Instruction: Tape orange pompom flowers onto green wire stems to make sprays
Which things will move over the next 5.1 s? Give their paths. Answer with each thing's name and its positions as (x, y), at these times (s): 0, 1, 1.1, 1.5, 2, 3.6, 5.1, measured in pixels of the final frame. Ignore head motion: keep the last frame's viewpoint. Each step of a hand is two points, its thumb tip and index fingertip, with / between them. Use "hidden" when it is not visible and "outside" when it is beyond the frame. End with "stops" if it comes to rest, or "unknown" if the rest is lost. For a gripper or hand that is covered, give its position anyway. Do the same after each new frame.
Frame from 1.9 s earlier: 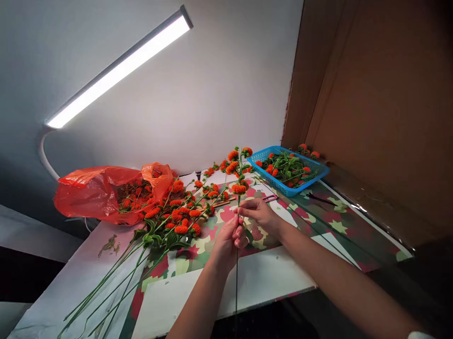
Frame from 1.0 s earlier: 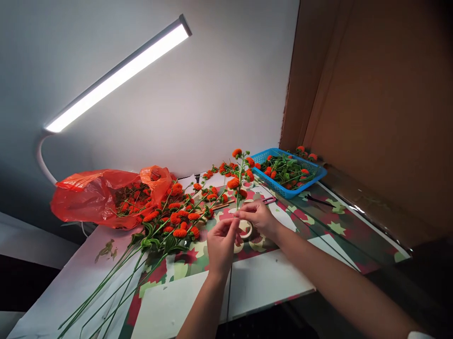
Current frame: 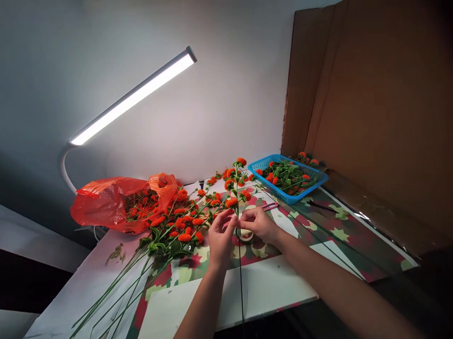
roll of green floral tape: (245, 232) (249, 238) stops
left hand: (235, 216)/(231, 211) (209, 208)/(210, 195) (204, 194)/(209, 183) (222, 187)/(222, 184) (205, 166)/(217, 162) unknown

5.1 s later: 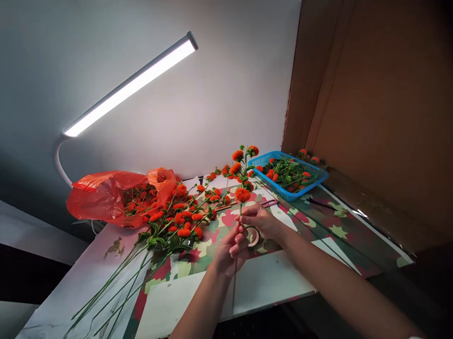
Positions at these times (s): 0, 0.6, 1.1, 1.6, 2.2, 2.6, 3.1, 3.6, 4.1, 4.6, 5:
orange pompom flower spray on wire stem: (241, 212) (246, 204) (257, 192) (259, 191) (258, 190) (257, 190) (247, 200) (245, 202) (244, 202) stops
roll of green floral tape: (251, 236) (254, 236) (256, 218) (261, 214) (260, 211) (258, 213) (255, 217) (253, 217) (252, 217) stops
left hand: (240, 222)/(243, 229) (245, 210)/(247, 217) (256, 197)/(256, 205) (225, 173)/(225, 169) (227, 176)/(224, 174) (228, 178)/(229, 182) (246, 212)/(245, 211) (245, 215)/(244, 208) (245, 217)/(246, 209) (243, 219)/(246, 212) (241, 216)/(240, 210)
right hand: (239, 219)/(241, 226) (245, 207)/(245, 212) (254, 194)/(259, 199) (257, 193)/(264, 197) (254, 195)/(261, 199) (253, 194)/(259, 199) (241, 207)/(249, 210) (240, 208)/(247, 211) (241, 207)/(244, 212) (239, 209)/(241, 212) (240, 210)/(242, 211)

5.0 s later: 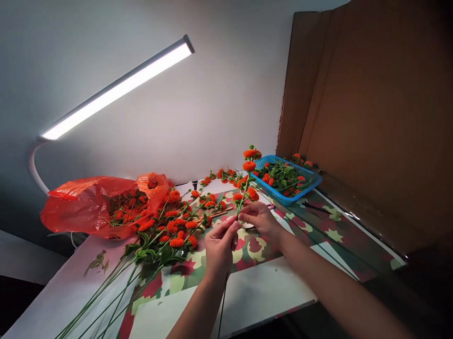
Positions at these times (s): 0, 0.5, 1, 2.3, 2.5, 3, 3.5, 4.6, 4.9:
roll of green floral tape: (247, 225) (245, 227) (243, 240) (243, 237) (244, 237) (245, 236) (247, 238) (245, 248) (247, 247)
left hand: (238, 223)/(237, 217) (240, 223)/(241, 224) (235, 222)/(238, 229) (234, 222)/(237, 230) (234, 221)/(238, 230) (235, 223)/(239, 229) (237, 223)/(240, 228) (233, 223)/(235, 230) (238, 222)/(241, 234)
right hand: (237, 217)/(239, 217) (235, 215)/(236, 217) (237, 220)/(238, 224) (236, 217)/(238, 221) (235, 217)/(235, 219) (238, 215)/(239, 221) (236, 215)/(237, 221) (235, 220)/(236, 232) (236, 219)/(238, 227)

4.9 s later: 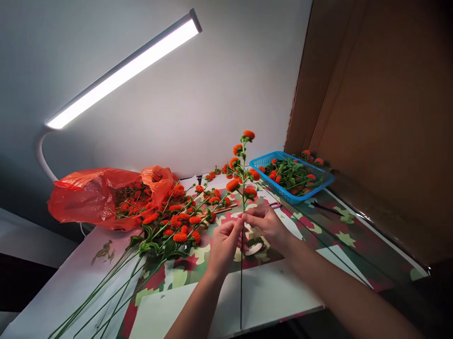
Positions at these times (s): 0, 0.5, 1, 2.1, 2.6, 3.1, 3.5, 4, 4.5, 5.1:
roll of green floral tape: (253, 247) (255, 245) (254, 248) (250, 250) (251, 236) (249, 242) (250, 242) (258, 246) (257, 242) (257, 239)
left hand: (243, 220)/(246, 233) (240, 222)/(243, 230) (237, 216)/(232, 208) (240, 226)/(241, 231) (243, 225)/(245, 228) (243, 225)/(244, 229) (239, 228)/(243, 236) (244, 225)/(245, 229) (241, 225)/(245, 228) (227, 212)/(226, 211)
right hand: (241, 217)/(243, 225) (240, 217)/(239, 226) (234, 225)/(239, 232) (240, 221)/(237, 229) (241, 216)/(243, 222) (240, 219)/(241, 225) (242, 223)/(241, 232) (239, 215)/(245, 226) (241, 218)/(246, 225) (242, 213)/(247, 219)

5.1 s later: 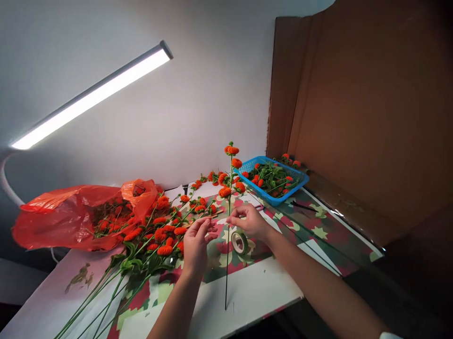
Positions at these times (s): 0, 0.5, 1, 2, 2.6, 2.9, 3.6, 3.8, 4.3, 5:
orange pompom flower spray on wire stem: (229, 210) (235, 209) (248, 203) (223, 213) (220, 216) stops
roll of green floral tape: (240, 243) (249, 242) (255, 233) (240, 244) (238, 245) (237, 244) (238, 244) (238, 247) (238, 251) (238, 251)
green leaf sprig: hidden hidden hidden (206, 225) (213, 222) (207, 221) (211, 218) stops
right hand: (225, 219)/(231, 225) (231, 223)/(239, 228) (243, 212)/(249, 219) (219, 223)/(225, 228) (218, 225)/(224, 231) (218, 224)/(223, 230) (219, 222)/(220, 230) (219, 222)/(218, 230) (218, 223)/(217, 232) (217, 224)/(216, 234)

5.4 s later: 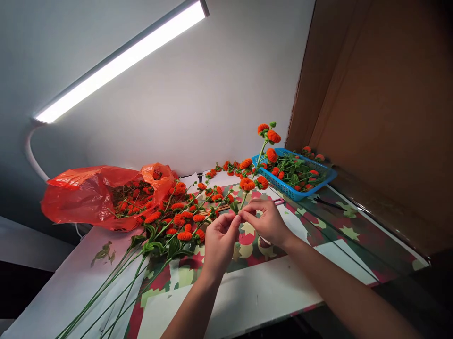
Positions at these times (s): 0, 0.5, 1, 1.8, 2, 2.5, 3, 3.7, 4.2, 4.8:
green leaf sprig: (233, 206) (231, 208) (230, 207) (230, 208) (231, 208) (234, 207) (232, 206) (227, 216) (233, 208) (234, 217)
left hand: (241, 217)/(241, 221) (236, 218)/(233, 215) (236, 219)/(235, 214) (239, 222)/(238, 217) (241, 225)/(241, 218) (239, 224)/(235, 213) (237, 219)/(233, 212) (242, 222)/(237, 223) (241, 221)/(239, 220) (244, 224)/(238, 231)
right hand: (241, 212)/(239, 221) (239, 215)/(238, 224) (240, 215)/(239, 225) (240, 216)/(239, 224) (239, 215)/(238, 224) (239, 216)/(236, 225) (241, 214)/(240, 224) (239, 216)/(235, 218) (246, 215)/(250, 220) (243, 218)/(249, 222)

